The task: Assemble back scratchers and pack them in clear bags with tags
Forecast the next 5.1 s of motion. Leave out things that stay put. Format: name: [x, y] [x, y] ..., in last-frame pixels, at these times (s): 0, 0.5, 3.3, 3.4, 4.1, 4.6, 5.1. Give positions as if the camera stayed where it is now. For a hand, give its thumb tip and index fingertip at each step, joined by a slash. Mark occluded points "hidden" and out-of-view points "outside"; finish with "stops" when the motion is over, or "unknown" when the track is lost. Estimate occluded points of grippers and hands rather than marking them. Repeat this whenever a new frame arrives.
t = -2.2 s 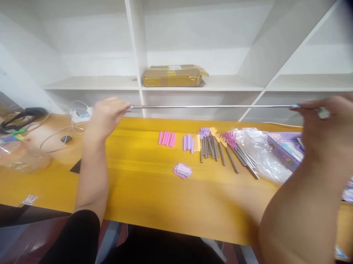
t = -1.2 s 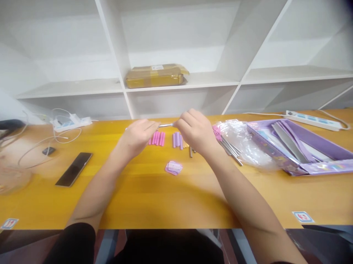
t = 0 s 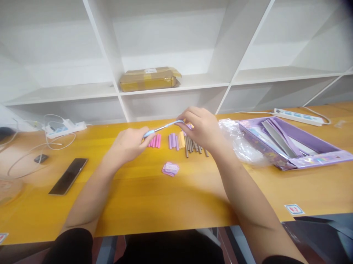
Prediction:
blue telescopic back scratcher: [164, 127] [166, 129] [154, 115] [156, 117] [165, 128] [198, 105] [171, 132]
clear plastic bag: hidden hidden [255, 89] [219, 80] [167, 109] [134, 97] [136, 119]
left hand: [153, 135]/[143, 142] [157, 138]/[145, 147] [156, 130]/[163, 128] [160, 132]/[167, 132] [173, 142]/[172, 148] [155, 125]/[152, 131] [125, 109]/[128, 115]
right hand: [178, 121]/[179, 123] [185, 119]/[185, 120] [240, 83]/[246, 87] [215, 94]/[222, 98] [162, 124]/[166, 128] [194, 105]/[184, 114] [172, 134]/[180, 148]

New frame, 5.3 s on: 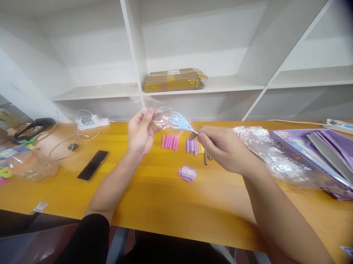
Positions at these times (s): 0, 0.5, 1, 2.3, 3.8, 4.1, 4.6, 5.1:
blue telescopic back scratcher: [196, 133] [194, 132] [193, 131] [168, 118] [167, 116] [170, 116] [169, 114] [172, 121]
clear plastic bag: [162, 117] [158, 109] [143, 86] [141, 105] [163, 111] [165, 109] [163, 103] [165, 110]
left hand: [152, 107]/[152, 114] [158, 110]/[158, 116] [173, 119]/[169, 115] [161, 111]/[157, 112] [186, 129]/[182, 125] [186, 129]/[184, 128] [192, 143]/[188, 125] [194, 144]/[190, 128]
right hand: [198, 135]/[204, 150] [196, 134]/[199, 148] [195, 134]/[187, 117] [197, 129]/[197, 128] [192, 139]/[191, 141] [191, 136]/[190, 139] [190, 136]/[193, 121] [189, 136]/[195, 144]

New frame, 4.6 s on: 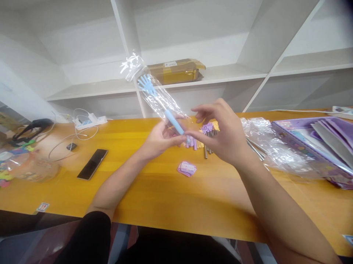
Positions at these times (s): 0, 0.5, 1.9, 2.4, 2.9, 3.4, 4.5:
blue telescopic back scratcher: [164, 109] [167, 116] [169, 117] [172, 118] [159, 172] [157, 175] [171, 198]
clear plastic bag: [156, 98] [159, 105] [158, 101] [167, 107] [160, 166] [157, 169] [172, 193]
left hand: [189, 138]/[184, 119] [191, 139]/[187, 122] [191, 145]/[190, 128] [179, 132]/[180, 127] [162, 157]/[161, 161] [158, 156]/[159, 152] [176, 179]/[176, 166]
right hand: [186, 131]/[189, 115] [185, 131]/[192, 139] [187, 133]/[189, 144] [183, 139]/[187, 149] [189, 158]/[193, 160] [188, 166]/[190, 165] [183, 171]/[184, 171]

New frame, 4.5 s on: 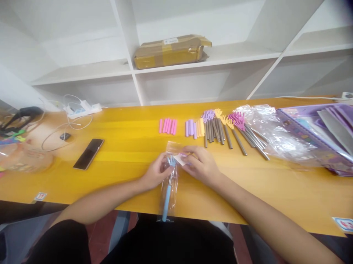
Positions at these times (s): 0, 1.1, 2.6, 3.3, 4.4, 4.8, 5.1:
blue telescopic back scratcher: [169, 187] [170, 194] [171, 206] stops
clear plastic bag: [170, 182] [171, 190] [173, 199] stops
small pink tag: [180, 158] [179, 159] [181, 153] [179, 160] [177, 165] stops
left hand: [175, 168]/[175, 156] [179, 175]/[181, 160] [169, 162]/[179, 153] [166, 162]/[179, 152] stops
right hand: [181, 160]/[183, 161] [181, 162]/[178, 161] [186, 152]/[184, 151] [184, 158]/[180, 156] [185, 162]/[178, 162] [187, 160]/[181, 161] [188, 159]/[184, 161]

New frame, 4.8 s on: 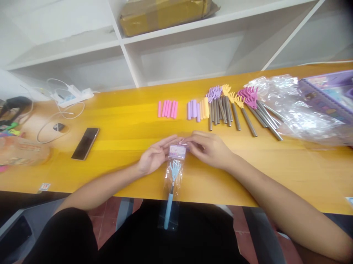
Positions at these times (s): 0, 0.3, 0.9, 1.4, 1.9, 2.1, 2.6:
blue telescopic back scratcher: [171, 193] [171, 193] [177, 189] [180, 193] stops
clear plastic bag: [172, 187] [172, 187] [178, 183] [180, 188] stops
left hand: [164, 150]/[177, 136] [164, 150]/[178, 136] [178, 161]/[175, 134] [178, 163]/[182, 150] [178, 156]/[175, 157] [177, 156]/[171, 157] [176, 155]/[171, 156]
right hand: [188, 145]/[182, 147] [189, 145]/[185, 147] [188, 138]/[187, 140] [186, 153]/[182, 153] [179, 154]/[182, 148] [176, 155]/[175, 146] [184, 155]/[174, 143]

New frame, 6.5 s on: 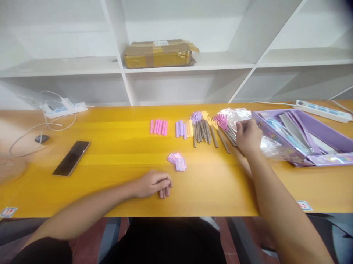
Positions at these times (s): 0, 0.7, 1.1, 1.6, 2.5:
metal back scratcher with pink claw: [228, 131] [228, 131] [228, 128] [230, 131] [250, 132]
left hand: [171, 181]/[169, 189] [172, 180]/[169, 187] [171, 180]/[169, 188] [171, 182]/[169, 190] [149, 126]/[146, 126]
right hand: [237, 125]/[240, 126] [226, 134]/[227, 136] [224, 135]/[226, 138] [227, 135]/[233, 135] [232, 131]/[236, 135]

